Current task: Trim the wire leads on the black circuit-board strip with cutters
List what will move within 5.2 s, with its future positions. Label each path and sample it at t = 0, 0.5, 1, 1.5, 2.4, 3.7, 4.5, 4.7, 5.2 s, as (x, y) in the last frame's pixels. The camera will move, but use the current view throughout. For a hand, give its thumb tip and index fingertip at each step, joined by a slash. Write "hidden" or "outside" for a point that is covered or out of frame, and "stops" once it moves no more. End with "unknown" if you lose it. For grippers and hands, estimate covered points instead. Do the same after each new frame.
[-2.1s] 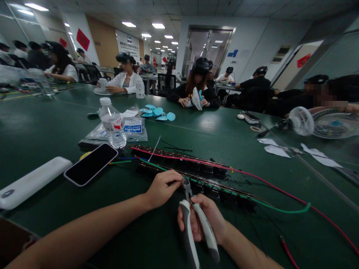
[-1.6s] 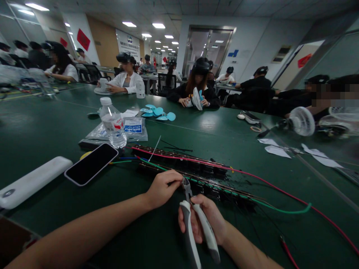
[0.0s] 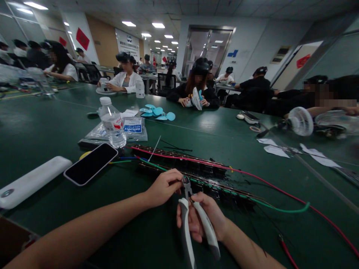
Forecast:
left hand: (183, 183)/(186, 187) (184, 183)/(187, 186) (183, 183)/(187, 186) (182, 183)/(186, 185) (181, 182)/(184, 186) (180, 180)/(184, 183) (180, 179)/(185, 181) stops
right hand: (190, 195)/(179, 211) (192, 195)/(182, 215) (190, 196)/(187, 216) (191, 195)/(183, 214) (189, 193)/(183, 214) (190, 195)/(182, 216) (193, 195)/(185, 215) (196, 204)/(183, 212) (190, 201)/(185, 213)

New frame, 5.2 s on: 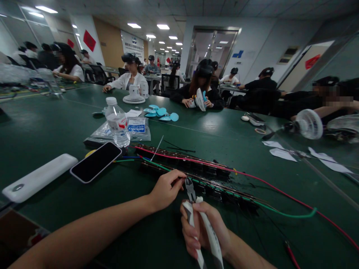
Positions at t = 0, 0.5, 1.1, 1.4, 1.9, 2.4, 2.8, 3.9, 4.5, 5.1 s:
left hand: (183, 179)/(188, 180) (184, 179)/(187, 180) (185, 182)/(191, 185) (185, 184)/(191, 187) (185, 184)/(193, 184) (185, 183)/(191, 185) (185, 184)/(192, 186) (185, 183)/(191, 187) stops
right hand: (193, 202)/(188, 214) (195, 202)/(186, 221) (193, 201)/(177, 215) (193, 201)/(177, 215) (193, 200)/(179, 216) (193, 201)/(180, 216) (192, 201)/(179, 216) (193, 200)/(178, 215) (192, 201)/(181, 218) (192, 201)/(182, 218)

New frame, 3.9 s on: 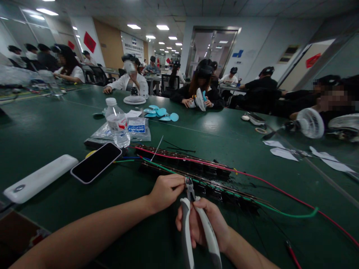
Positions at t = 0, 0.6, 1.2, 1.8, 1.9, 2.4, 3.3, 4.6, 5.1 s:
right hand: (193, 200)/(178, 216) (192, 201)/(181, 218) (192, 201)/(181, 218) (192, 200)/(183, 220) (192, 200)/(183, 220) (192, 201)/(185, 222) (193, 200)/(189, 222) stops

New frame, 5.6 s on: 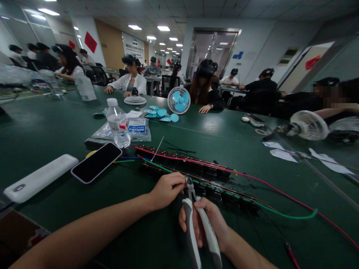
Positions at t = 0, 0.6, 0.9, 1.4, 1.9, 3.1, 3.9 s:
grey-and-white-handled wire cutters: (197, 220) (196, 221) (193, 222) (195, 221) (189, 226) (197, 221) (197, 221)
right hand: (193, 201)/(182, 218) (191, 202)/(185, 217) (192, 203)/(179, 217) (190, 201)/(183, 217) (185, 207)/(178, 221) (193, 202)/(181, 220) (193, 202)/(180, 218)

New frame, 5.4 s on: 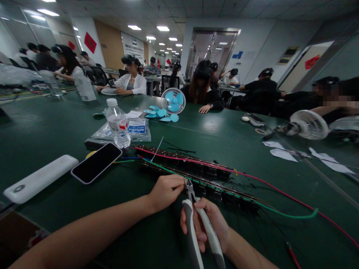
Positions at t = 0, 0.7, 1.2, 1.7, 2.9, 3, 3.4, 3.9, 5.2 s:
right hand: (194, 202)/(182, 217) (194, 203)/(181, 218) (193, 202)/(184, 219) (194, 201)/(186, 220) (193, 202)/(188, 220) (193, 202)/(189, 221) (193, 202)/(187, 219) (193, 202)/(183, 218) (194, 202)/(186, 218)

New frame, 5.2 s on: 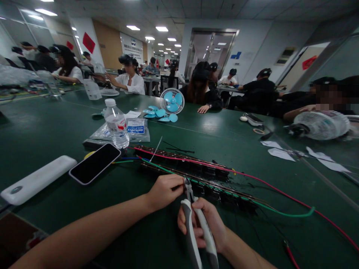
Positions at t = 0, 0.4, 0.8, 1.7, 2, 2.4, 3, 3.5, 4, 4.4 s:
grey-and-white-handled wire cutters: (196, 220) (197, 221) (194, 222) (199, 228) (193, 227) (192, 224) stops
right hand: (192, 202)/(184, 218) (191, 202)/(184, 218) (188, 201)/(183, 218) (192, 207)/(186, 225) (192, 208)/(175, 220) (192, 205)/(174, 217) (190, 202)/(175, 216) stops

